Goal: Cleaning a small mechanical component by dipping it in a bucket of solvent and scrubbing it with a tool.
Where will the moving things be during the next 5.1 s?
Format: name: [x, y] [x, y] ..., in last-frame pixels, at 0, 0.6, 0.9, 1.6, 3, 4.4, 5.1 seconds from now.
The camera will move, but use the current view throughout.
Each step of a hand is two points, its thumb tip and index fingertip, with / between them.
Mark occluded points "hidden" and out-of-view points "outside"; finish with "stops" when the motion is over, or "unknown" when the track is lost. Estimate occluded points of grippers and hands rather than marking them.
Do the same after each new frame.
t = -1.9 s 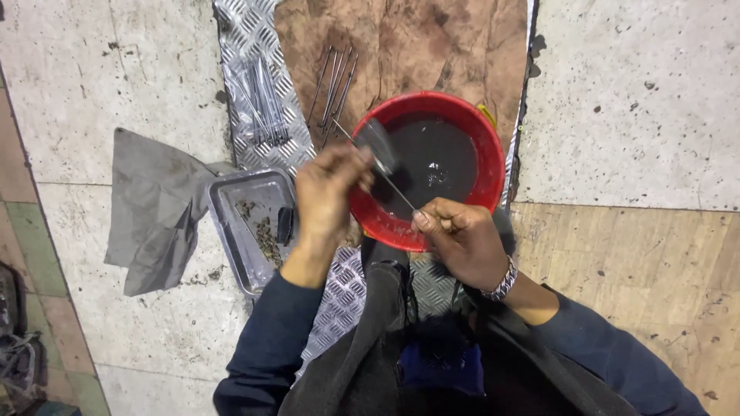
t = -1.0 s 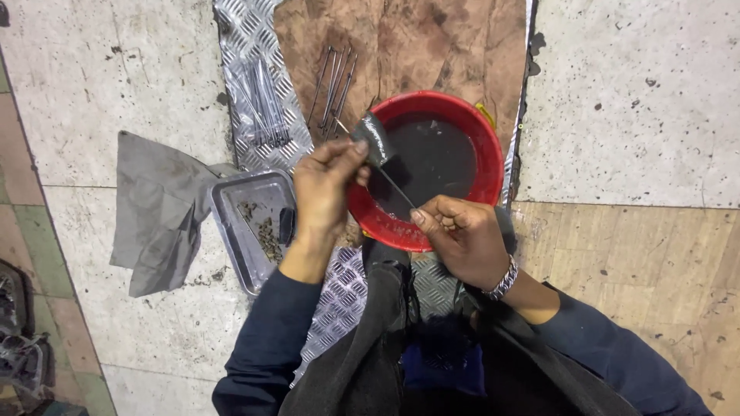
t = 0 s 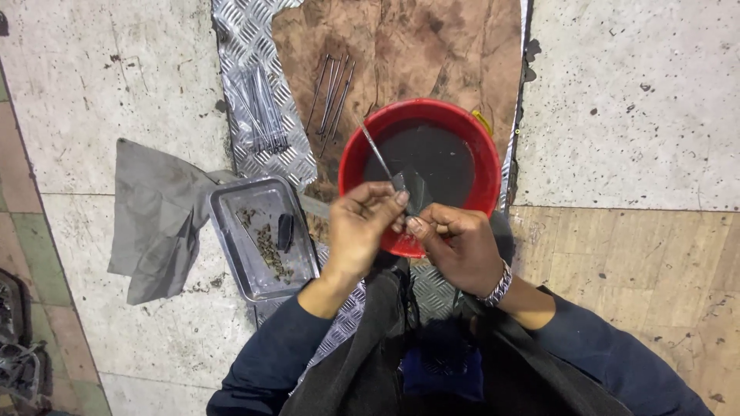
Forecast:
thin metal spoke: [387, 173] [381, 176] [377, 185] [378, 184] [380, 171] [374, 174] [373, 170]
folded dark sandpaper piece: [410, 191] [398, 175] [385, 171] [376, 165] [391, 163] [389, 169] [392, 172]
left hand: [404, 197]/[397, 193] [383, 178]/[379, 177] [375, 178]/[370, 180] [368, 172]/[363, 172] [387, 173]/[383, 174] [380, 178]/[373, 176] [385, 181]/[382, 181]

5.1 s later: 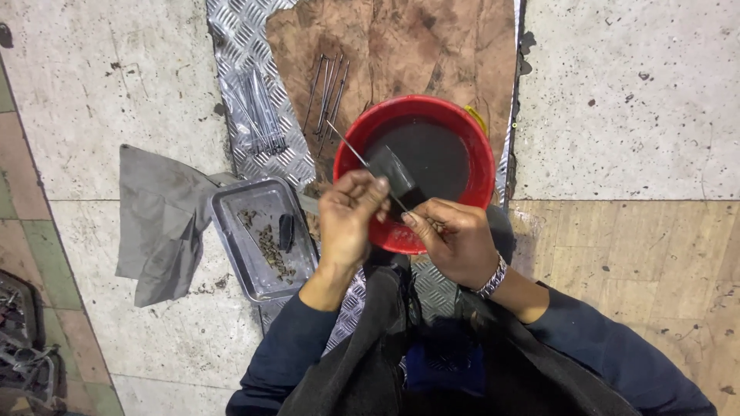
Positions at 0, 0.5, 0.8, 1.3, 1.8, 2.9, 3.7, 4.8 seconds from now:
folded dark sandpaper piece: [391, 171] [383, 164] [363, 151] [393, 180] [390, 169] [374, 154] [406, 183] [350, 142]
left hand: [383, 180]/[381, 180] [376, 175]/[374, 176] [356, 163]/[355, 164] [386, 192]/[380, 192] [384, 182]/[380, 182] [367, 166]/[365, 165] [403, 196]/[397, 194] [342, 151]/[343, 155]

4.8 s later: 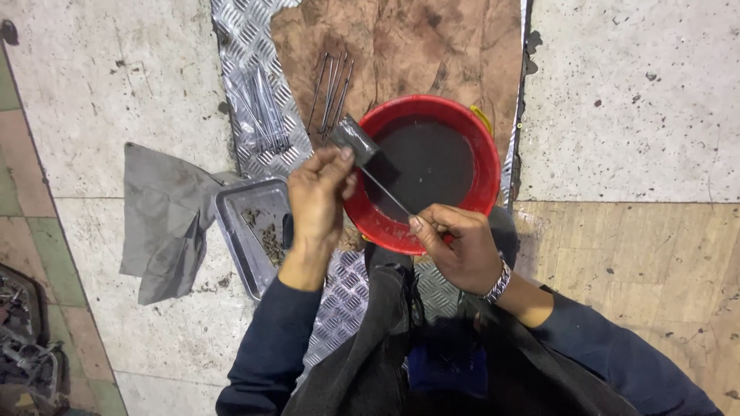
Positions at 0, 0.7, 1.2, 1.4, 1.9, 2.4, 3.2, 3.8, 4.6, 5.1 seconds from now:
thin metal spoke: [372, 178] [365, 184] [370, 178] [372, 180] [370, 183] [388, 182] [428, 177] [415, 155] [392, 186] [389, 189]
folded dark sandpaper piece: [354, 141] [329, 135] [391, 180] [358, 149] [384, 175] [387, 160] [346, 150] [389, 186] [390, 178] [372, 150]
left hand: [346, 150]/[346, 154] [319, 143]/[323, 150] [384, 190]/[384, 195] [345, 153]/[347, 158] [374, 186]/[376, 191] [376, 166]/[379, 168] [339, 160]/[339, 161] [375, 193]/[376, 190] [383, 184]/[383, 183] [359, 158]/[360, 159]
right hand: [413, 219]/[419, 239] [412, 228]/[420, 250] [414, 218]/[418, 239] [414, 221]/[420, 247] [407, 223]/[422, 253] [422, 227]/[434, 248] [451, 210]/[460, 217] [465, 204]/[453, 212] [436, 231]/[436, 248] [427, 237]/[432, 256]

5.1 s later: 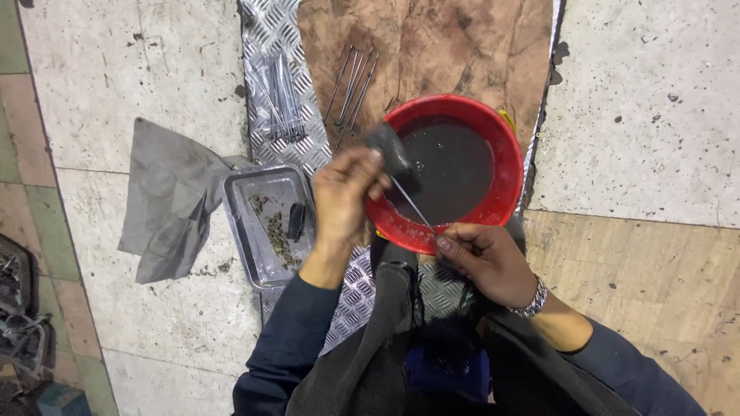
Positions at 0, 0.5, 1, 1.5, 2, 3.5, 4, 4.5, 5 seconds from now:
thin metal spoke: [401, 191] [406, 180] [408, 178] [405, 182] [409, 175] [413, 167] [407, 183] [408, 173] [405, 181]
folded dark sandpaper piece: [387, 150] [425, 185] [425, 178] [408, 164] [433, 187] [440, 200] [390, 137] [431, 186] [408, 157]
left hand: [374, 158]/[375, 158] [415, 192]/[416, 194] [412, 183]/[411, 185] [398, 169]/[397, 170] [423, 193]/[416, 193] [436, 202]/[431, 200] [376, 142]/[380, 145] [424, 194]/[420, 193] [397, 164]/[397, 169]
right hand: [437, 241]/[440, 260] [444, 226]/[446, 254] [449, 217]/[442, 246] [439, 230]/[432, 239] [439, 230]/[438, 239] [441, 226]/[440, 248] [441, 230]/[439, 242] [439, 229]/[438, 243] [436, 238]/[437, 249]

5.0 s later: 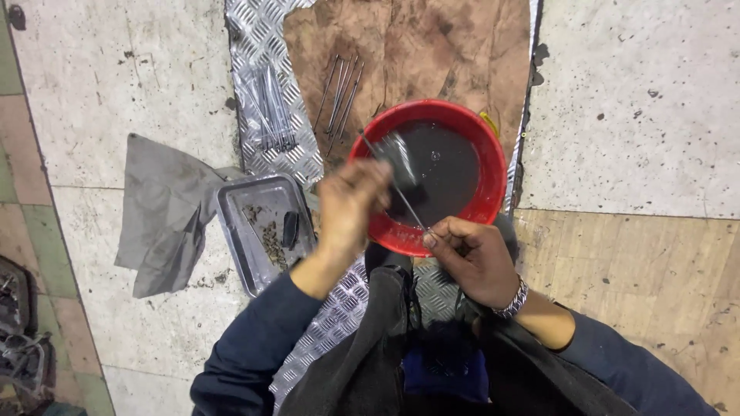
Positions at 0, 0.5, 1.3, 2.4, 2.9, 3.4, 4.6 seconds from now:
thin metal spoke: [394, 185] [397, 183] [396, 190] [397, 186] [404, 186] [405, 190] [423, 97]
folded dark sandpaper piece: [397, 161] [407, 177] [395, 165] [393, 161] [420, 192] [401, 148] [447, 135]
left hand: [386, 168]/[387, 173] [400, 180]/[398, 187] [387, 176]/[388, 179] [384, 169]/[384, 172] [413, 196]/[409, 198] [397, 154]/[391, 150] [436, 144]/[428, 123]
right hand: [427, 240]/[428, 251] [431, 236]/[429, 249] [429, 238]/[432, 251] [434, 231]/[438, 248] [430, 240]/[435, 252] [428, 245]/[431, 254] [449, 171]/[453, 163]

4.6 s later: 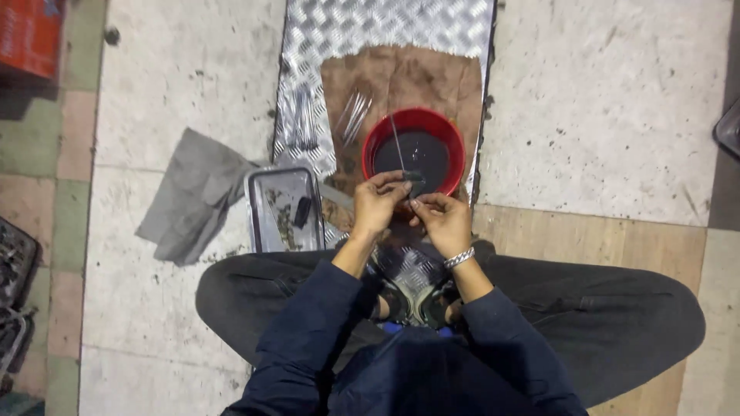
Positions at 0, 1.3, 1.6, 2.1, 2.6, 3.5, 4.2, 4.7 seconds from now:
thin metal spoke: [400, 156] [398, 229] [403, 213] [403, 235] [406, 194] [391, 208] [404, 193] [404, 213]
folded dark sandpaper piece: [414, 183] [396, 200] [412, 210] [403, 201] [420, 206] [398, 196] [424, 213] [413, 201]
left hand: [407, 187]/[401, 174] [388, 199]/[374, 191] [406, 207]/[391, 200] [393, 199]/[379, 195] [411, 203]/[399, 203] [389, 194]/[374, 195] [415, 209]/[400, 208] [403, 197]/[390, 202]
right hand: [415, 206]/[417, 202] [411, 265]/[413, 286] [416, 249]/[416, 262] [414, 268]/[417, 284] [424, 228]/[420, 242] [410, 243]/[408, 264] [413, 233]/[418, 241] [425, 249]/[417, 267]

